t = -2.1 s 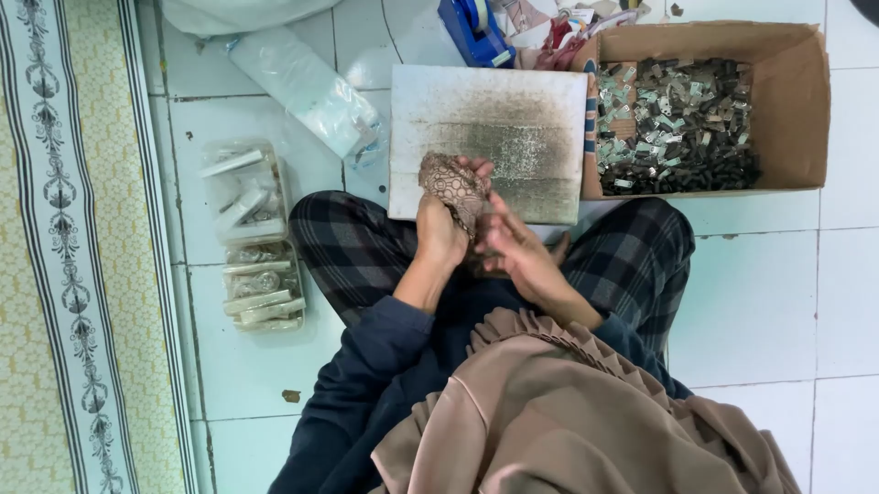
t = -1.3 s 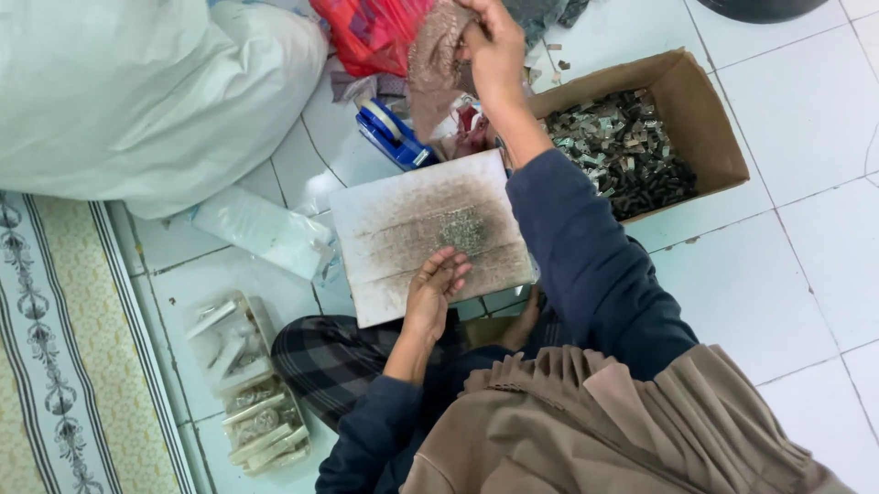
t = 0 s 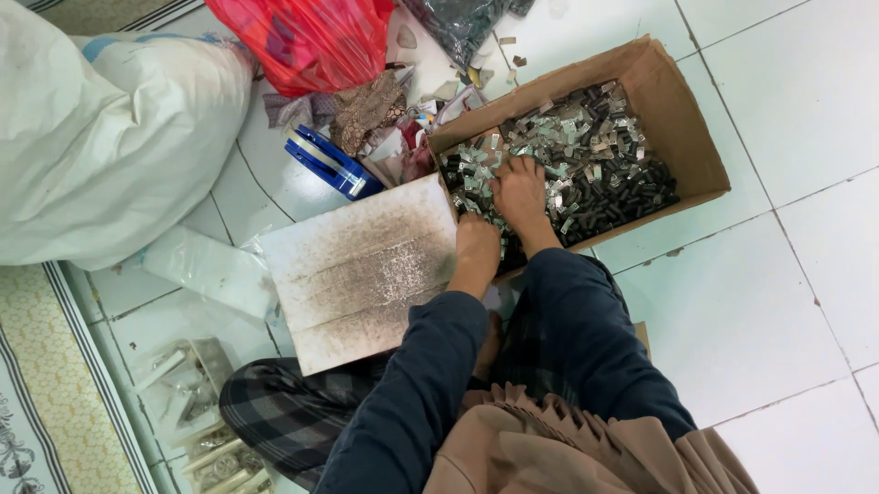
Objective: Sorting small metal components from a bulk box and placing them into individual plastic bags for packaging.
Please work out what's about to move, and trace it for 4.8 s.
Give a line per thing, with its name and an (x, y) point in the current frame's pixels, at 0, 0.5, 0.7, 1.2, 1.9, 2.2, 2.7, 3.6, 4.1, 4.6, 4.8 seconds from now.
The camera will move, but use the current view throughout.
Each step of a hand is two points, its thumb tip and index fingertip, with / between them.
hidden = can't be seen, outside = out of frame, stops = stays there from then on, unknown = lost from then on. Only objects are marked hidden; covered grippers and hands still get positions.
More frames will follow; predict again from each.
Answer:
handful of small metal plates: hidden hidden hidden hidden (506, 212) (512, 218) (514, 229) stops
left hand: (484, 245)/(483, 247) (490, 245)/(485, 246) (487, 246)/(483, 248) (485, 246)/(484, 249) (505, 232)/(512, 224) (492, 222)/(495, 208) (495, 220)/(510, 206) (497, 225)/(505, 209) stops
right hand: (489, 183)/(499, 177) (474, 196)/(472, 182) (479, 199)/(473, 183) (473, 215)/(476, 202) (500, 207)/(498, 197) (516, 219)/(517, 205) (544, 236)/(536, 213) (526, 229)/(522, 225) (527, 232)/(524, 221) (528, 231)/(525, 215) (534, 227)/(533, 211)

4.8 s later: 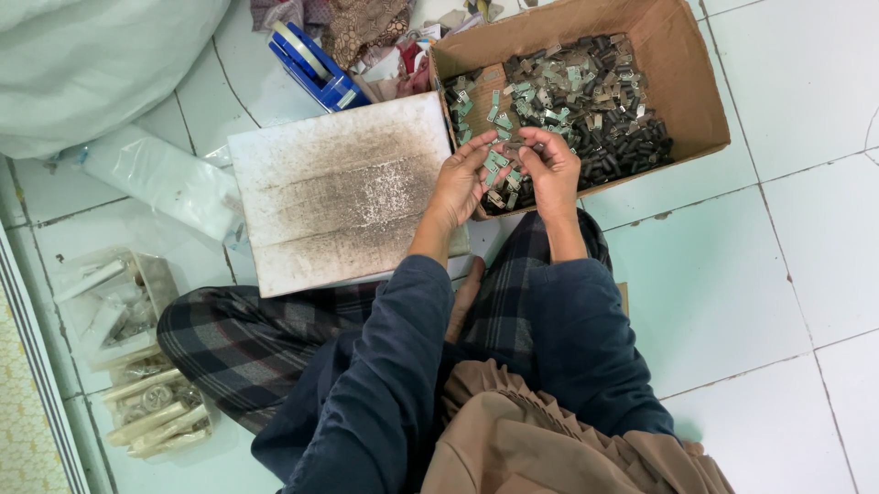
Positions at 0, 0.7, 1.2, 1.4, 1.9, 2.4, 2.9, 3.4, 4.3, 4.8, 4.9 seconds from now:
handful of small metal plates: (501, 163) (498, 164) (496, 166) (475, 177) (334, 209) (302, 200) stops
left hand: (486, 150)/(493, 134) (486, 155)/(499, 137) (482, 151)/(496, 135) (447, 156)/(473, 144) (289, 189)/(291, 164) (462, 142)/(475, 123) (494, 156)/(489, 141) (490, 160)/(493, 148) (498, 115)/(505, 98) (520, 135)/(519, 123) (516, 140)/(518, 124)
right hand: (521, 148)/(523, 129) (518, 154)/(524, 135) (515, 152)/(515, 138) (499, 174)/(497, 156) (326, 199)/(307, 181) (497, 129)/(488, 113) (498, 147)/(493, 126) (497, 163)/(498, 172) (545, 134)/(545, 113) (549, 120)/(535, 118) (537, 125)/(532, 117)

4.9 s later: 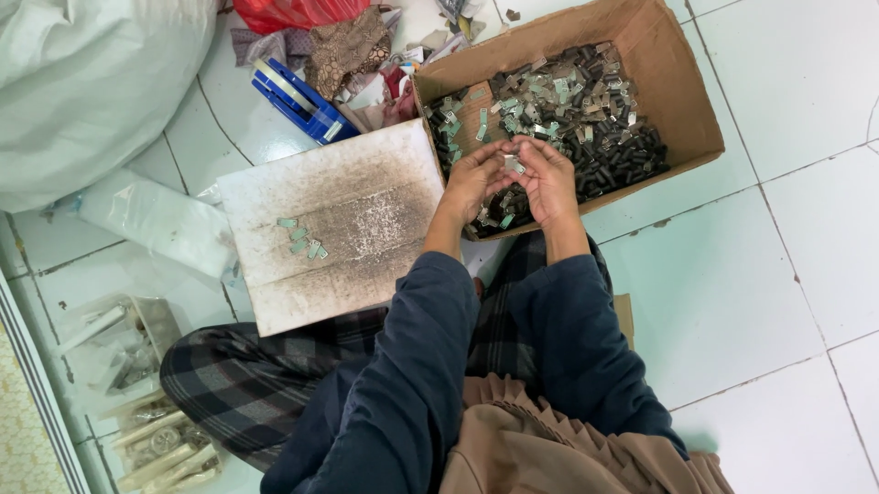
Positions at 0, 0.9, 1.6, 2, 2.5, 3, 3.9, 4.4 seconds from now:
handful of small metal plates: (512, 165) (512, 162) (365, 215) (324, 219) stops
left hand: (504, 159)/(506, 143) (498, 141)/(509, 135) (318, 206)/(340, 199) (256, 226)/(284, 206) (472, 129)/(476, 134) (481, 159)/(477, 174) (471, 131)/(480, 124) (476, 132)/(485, 121)
right hand: (523, 146)/(518, 137) (526, 173)/(520, 130) (368, 229)/(339, 194) (390, 200)/(364, 171) (498, 156)/(492, 136) (479, 173)/(478, 172) (495, 148)/(489, 120) (503, 133)/(512, 104)

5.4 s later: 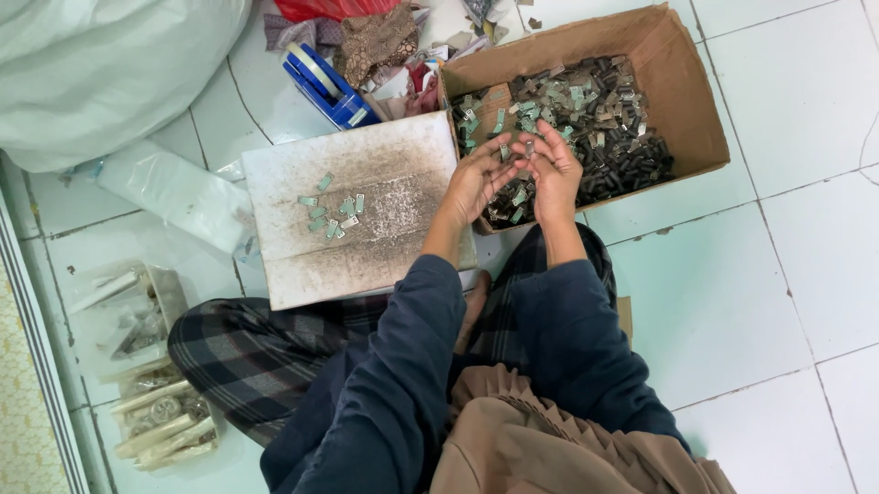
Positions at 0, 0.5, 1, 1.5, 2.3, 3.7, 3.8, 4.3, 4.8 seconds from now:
handful of small metal plates: (514, 152) (384, 206) (365, 208) (346, 211) stops
left hand: (499, 163)/(508, 134) (379, 218)/(375, 187) (364, 193)/(361, 168) (502, 171)/(499, 167) (485, 183)/(484, 183) (485, 123)/(501, 144) (489, 122)/(502, 144) (508, 136)/(509, 140) (500, 143)/(505, 127)
right hand: (534, 155)/(541, 122) (407, 196)/(394, 165) (442, 168)/(426, 144) (507, 160)/(496, 144) (491, 176)/(484, 176) (500, 149)/(499, 131) (517, 145)/(508, 123) (536, 139)/(533, 115) (514, 144)/(520, 124)

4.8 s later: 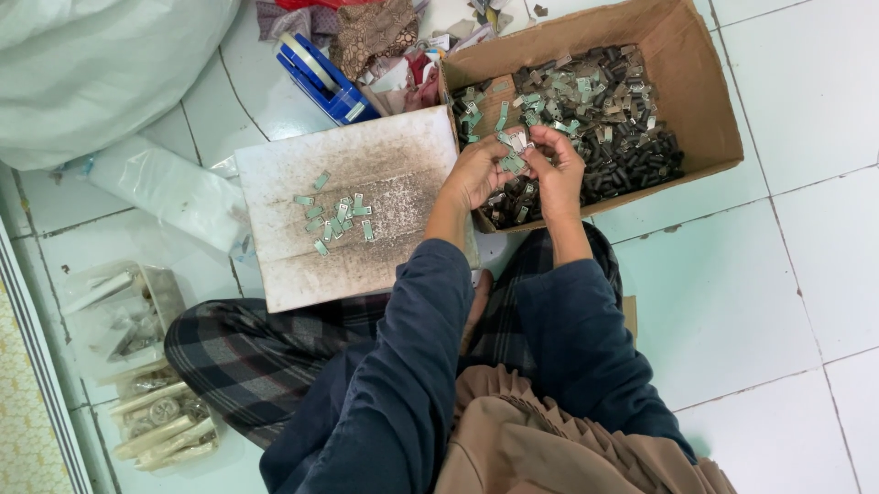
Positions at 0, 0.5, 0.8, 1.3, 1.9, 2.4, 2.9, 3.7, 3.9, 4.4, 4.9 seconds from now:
handful of small metal plates: (512, 151) (511, 152) (509, 154) (508, 153) (509, 154) (505, 154) (371, 203) (305, 210) (313, 216) (335, 233) (335, 233)
left hand: (510, 146)/(515, 129) (499, 119)/(523, 126) (496, 118)/(524, 126) (493, 120)/(522, 127) (516, 142)/(521, 131) (486, 121)/(519, 127) (332, 178)/(356, 166) (295, 229)/(291, 206) (239, 249)/(239, 229) (209, 275)/(194, 254) (168, 277)/(165, 253)
right hand: (526, 149)/(533, 129) (525, 147)/(532, 129) (523, 144)/(529, 137) (539, 140)/(545, 136) (522, 142)/(530, 129) (517, 140)/(518, 128) (381, 172)/(373, 164) (313, 202)/(316, 194) (276, 219)/(268, 214) (253, 251)/(219, 233) (209, 239)/(207, 237)

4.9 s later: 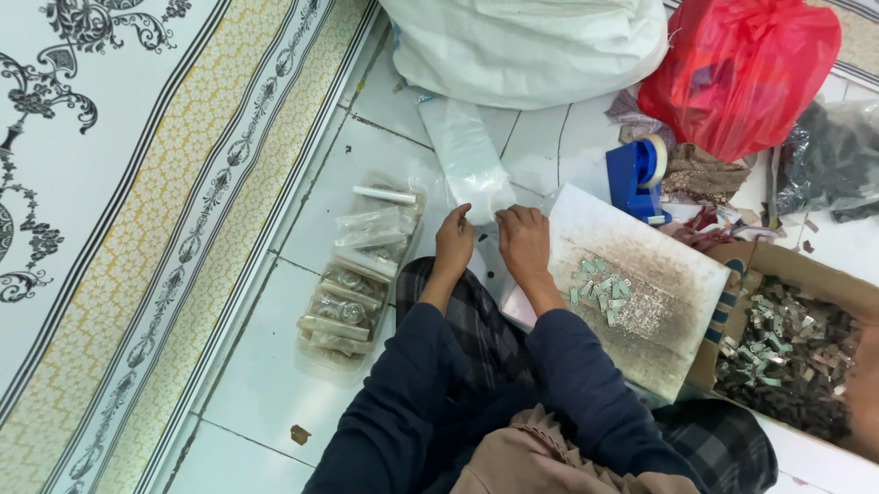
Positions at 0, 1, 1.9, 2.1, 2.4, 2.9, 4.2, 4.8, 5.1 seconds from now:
clear plastic bag: hidden hidden hidden hidden (471, 181) (495, 202) (606, 339) (607, 338) (578, 314)
left hand: (466, 224)/(467, 204) (477, 256)/(478, 259) (480, 259)/(476, 260) (485, 266)/(477, 264) (485, 266)/(478, 260) (485, 265)/(476, 262) (632, 345)/(635, 343) (585, 297)/(595, 306) (522, 260)/(529, 250)
right hand: (503, 218)/(500, 215) (502, 232)/(496, 232) (508, 219)/(503, 193) (509, 225)/(508, 226) (508, 215)/(502, 194) (521, 190)/(521, 195) (585, 402)/(589, 367) (677, 393)/(650, 316) (614, 375)/(603, 355)

